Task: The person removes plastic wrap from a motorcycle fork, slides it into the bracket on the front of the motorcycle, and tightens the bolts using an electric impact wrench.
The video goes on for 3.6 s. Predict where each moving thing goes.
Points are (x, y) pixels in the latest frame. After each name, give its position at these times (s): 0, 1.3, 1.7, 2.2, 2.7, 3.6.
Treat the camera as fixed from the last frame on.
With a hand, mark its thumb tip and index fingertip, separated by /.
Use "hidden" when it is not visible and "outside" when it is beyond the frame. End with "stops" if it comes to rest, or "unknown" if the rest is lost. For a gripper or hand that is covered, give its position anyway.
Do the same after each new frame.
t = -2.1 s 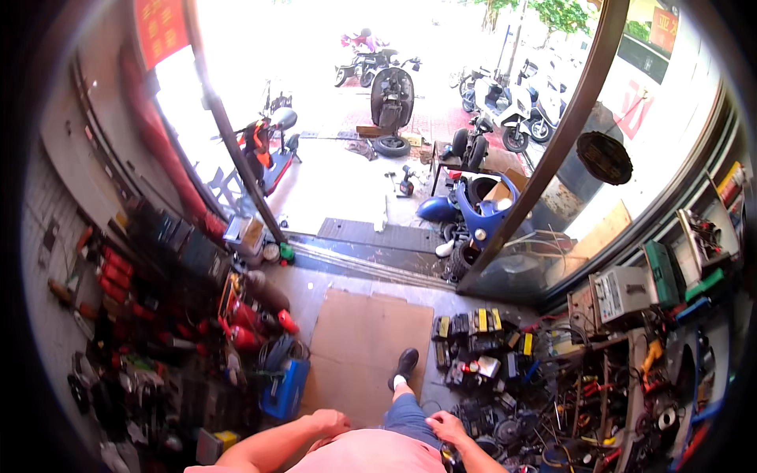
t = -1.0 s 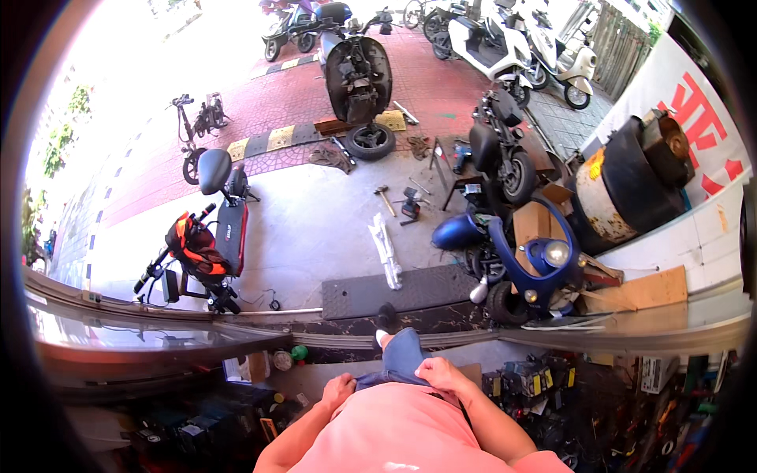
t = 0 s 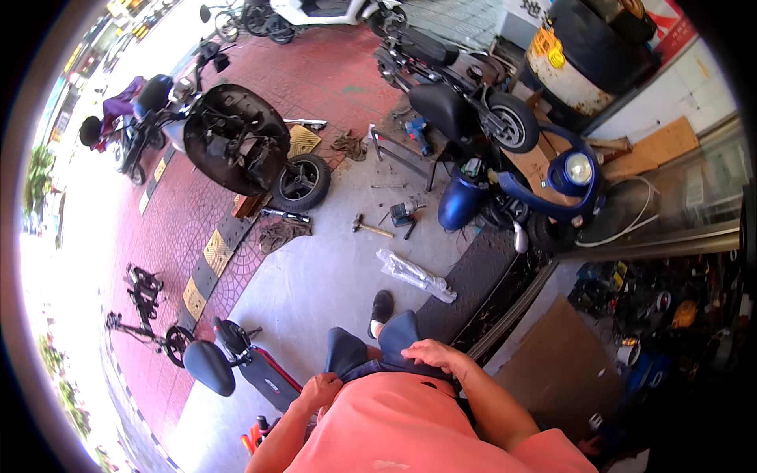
silver motorcycle fork tube: (415, 278) (433, 288) (435, 283) (448, 276) (401, 231) (374, 197)
clear bubble wrap sleeve: (415, 278) (436, 292) (438, 286) (448, 279) (402, 233) (367, 198)
left hand: (338, 380)/(337, 383) (353, 233)/(354, 228) (355, 247)/(354, 243) (362, 247)/(361, 243) (390, 233)/(399, 247) (365, 221)/(366, 229)
right hand: (402, 353)/(405, 358) (451, 289)/(444, 294) (452, 278)/(450, 281) (474, 265)/(473, 271) (434, 221)/(428, 209) (364, 155)/(363, 153)

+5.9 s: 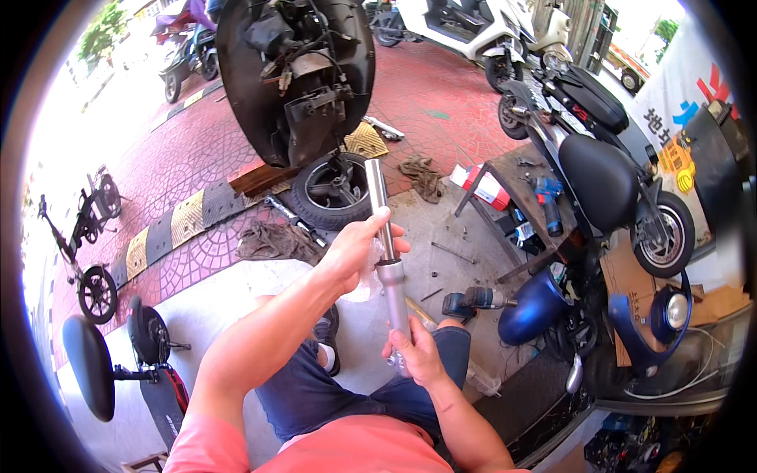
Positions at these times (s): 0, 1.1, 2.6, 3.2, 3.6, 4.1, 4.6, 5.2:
silver motorcycle fork tube: (389, 272) (345, 184) (332, 169) (326, 176) (325, 175) (318, 180) (325, 179) (333, 174)
blue and silver electric impact wrench: (471, 302) (471, 302) (471, 302) (471, 302) (471, 302) (474, 314) (481, 312) (496, 224)
short metal socket: hidden hidden hidden hidden hidden (511, 298) (510, 282) (501, 154)
left hand: (383, 209)/(398, 232) (340, 159)/(344, 174) (331, 144)/(332, 156) (341, 159)/(338, 172) (338, 161)/(334, 173) (324, 159)/(326, 170) (335, 155)/(331, 166) (347, 150)/(341, 164)
right hand: (392, 332)/(390, 325) (346, 243)/(358, 250) (332, 207)/(344, 210) (328, 207)/(337, 201) (458, 303)/(456, 305) (460, 303)/(475, 314) (473, 305)/(490, 306) (505, 220)/(525, 196)

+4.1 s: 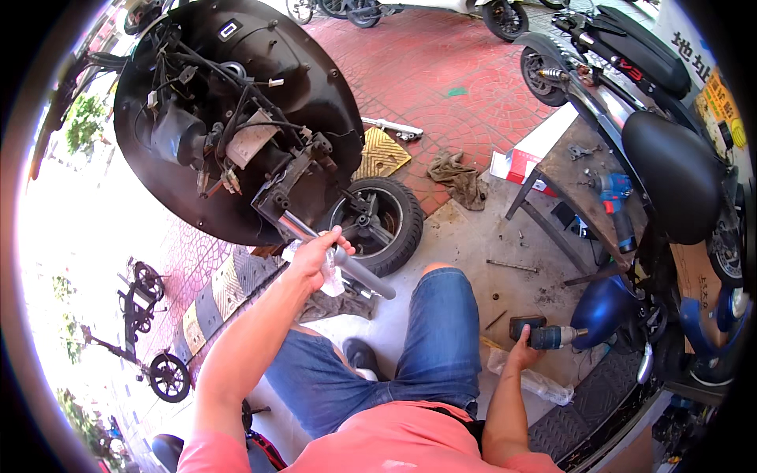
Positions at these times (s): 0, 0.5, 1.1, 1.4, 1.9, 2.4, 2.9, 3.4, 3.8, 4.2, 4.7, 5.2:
silver motorcycle fork tube: (337, 255) (344, 255) (350, 245) (351, 247) (345, 253) (343, 253) (339, 256) stops
blue and silver electric impact wrench: (543, 335) (551, 335) (563, 312) (499, 302) (578, 312) (552, 314) (534, 334) stops
short metal socket: (581, 332) (587, 312) (581, 210) (494, 204) (621, 242) (583, 278) (571, 316) (570, 319) (586, 315) hidden hidden hidden
left hand: (335, 226)/(342, 240) (345, 222)/(345, 238) (356, 215)/(356, 228) (359, 219)/(359, 230) (350, 222)/(346, 237) (345, 221)/(342, 236) (338, 229)/(340, 241) (332, 228)/(324, 239) (328, 231)/(327, 236) (326, 230)/(327, 236) (330, 232)/(330, 240) (336, 237)/(330, 248)
right hand: (528, 325)/(544, 330) (542, 327)/(559, 321) (576, 306)/(601, 258) (511, 306)/(530, 239) (583, 302)/(608, 282) (549, 304)/(561, 304) (519, 338)/(530, 333) (574, 315)/(567, 319) (586, 311)/(583, 315) (549, 344)/(551, 345) (479, 347)/(483, 348) (491, 321)/(489, 328)

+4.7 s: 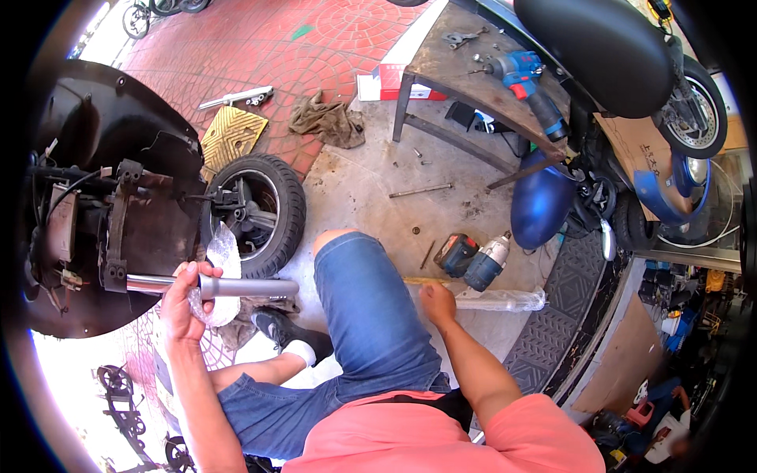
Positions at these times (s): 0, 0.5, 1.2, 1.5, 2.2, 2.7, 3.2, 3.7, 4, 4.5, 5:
silver motorcycle fork tube: (211, 286) (212, 287) (211, 286) (212, 286) (213, 285) (209, 282) (212, 276) (219, 267) stops
blue and silver electric impact wrench: (475, 260) (475, 260) (475, 260) (475, 260) (475, 260) (478, 258) (484, 254) (450, 286) (227, 337) (210, 306) (119, 372)
long thin driver bit: (427, 254) (414, 254) (517, 226) (510, 231) (510, 235) (486, 227) (439, 212) (327, 182) (104, 344) (113, 312) (104, 325)
left hand: (191, 264)/(196, 272) (199, 266)/(201, 280) (199, 262)/(203, 274) (199, 263)/(202, 274) (200, 260)/(204, 273) (203, 255)/(210, 267) (209, 251)/(213, 260) (216, 240)/(217, 248) (217, 241)/(220, 249) (217, 242)/(223, 253) (222, 244)/(228, 255)
right hand: (421, 290)/(426, 287) (422, 255)/(424, 264) (531, 209)/(530, 216) (519, 210)/(518, 217) (515, 220)/(514, 226) (473, 262)/(489, 249) (471, 246)/(477, 235) (448, 254)/(449, 223) (256, 314)/(237, 291) (247, 295)/(232, 270) (192, 318)/(175, 293)

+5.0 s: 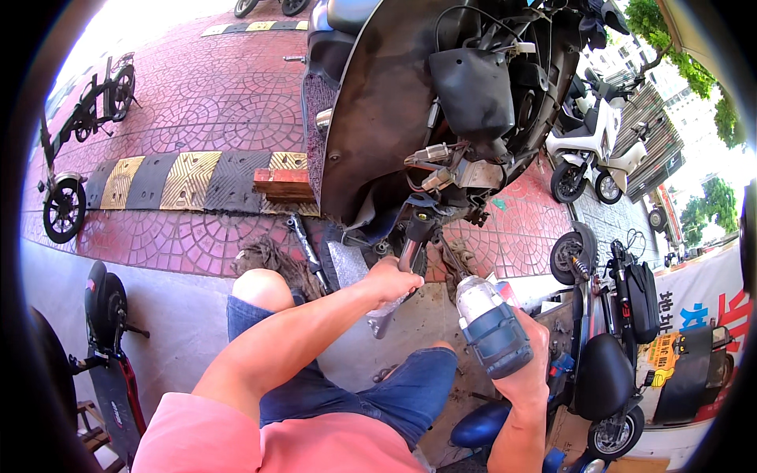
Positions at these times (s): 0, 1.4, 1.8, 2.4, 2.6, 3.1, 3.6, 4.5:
right hand: (476, 338)/(496, 328) (472, 348)/(480, 321) (467, 334)/(478, 318) (469, 334)/(483, 318) (470, 334)/(482, 322) (468, 337)/(481, 319) (469, 345)/(480, 328) (447, 355)/(457, 343)

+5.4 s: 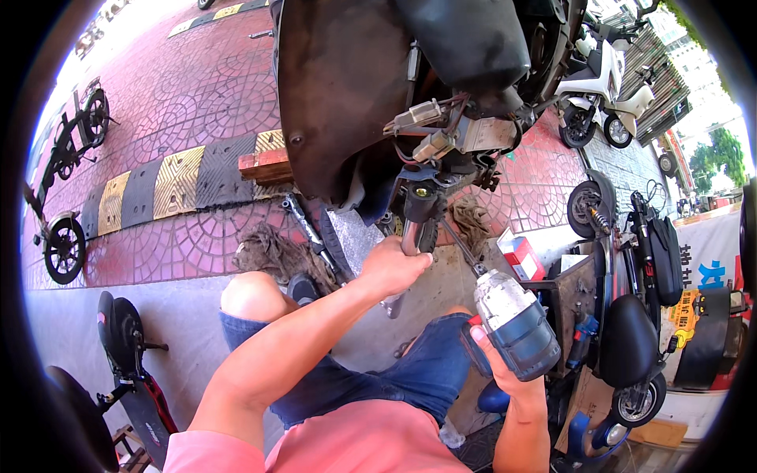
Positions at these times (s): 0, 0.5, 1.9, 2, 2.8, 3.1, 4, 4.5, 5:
silver motorcycle fork tube: (402, 266) (401, 263) (396, 258) (395, 260) (374, 243) (370, 239) (359, 228) (353, 223) (366, 236)
plastic-wrapped fork tube: (451, 435) (451, 435) (451, 435) (451, 435) (451, 435) (451, 435) (433, 417) (424, 414) (481, 444)
blue and silver electric impact wrench: (513, 328) (506, 322) (496, 323) (510, 330) (513, 385) (488, 365) (478, 368) stops
long thin driver bit: (460, 244) (456, 239) (453, 246) (458, 245) (549, 354) (527, 340) (517, 345) stops
left hand: (426, 259)/(414, 268) (426, 255)/(416, 266) (422, 251)/(411, 260) (419, 249)/(408, 258) (386, 216)/(381, 222) (384, 214)/(377, 218) (377, 196)/(363, 202) (372, 193)/(357, 195) (374, 250)/(360, 260)
right hand: (478, 335)/(482, 325) (473, 335)/(483, 316) (462, 343)/(474, 325) (477, 342)/(490, 322) (505, 380)/(512, 380) (481, 361)/(487, 362) (433, 411)/(423, 413) (422, 407)/(416, 407) (473, 436)/(473, 432)

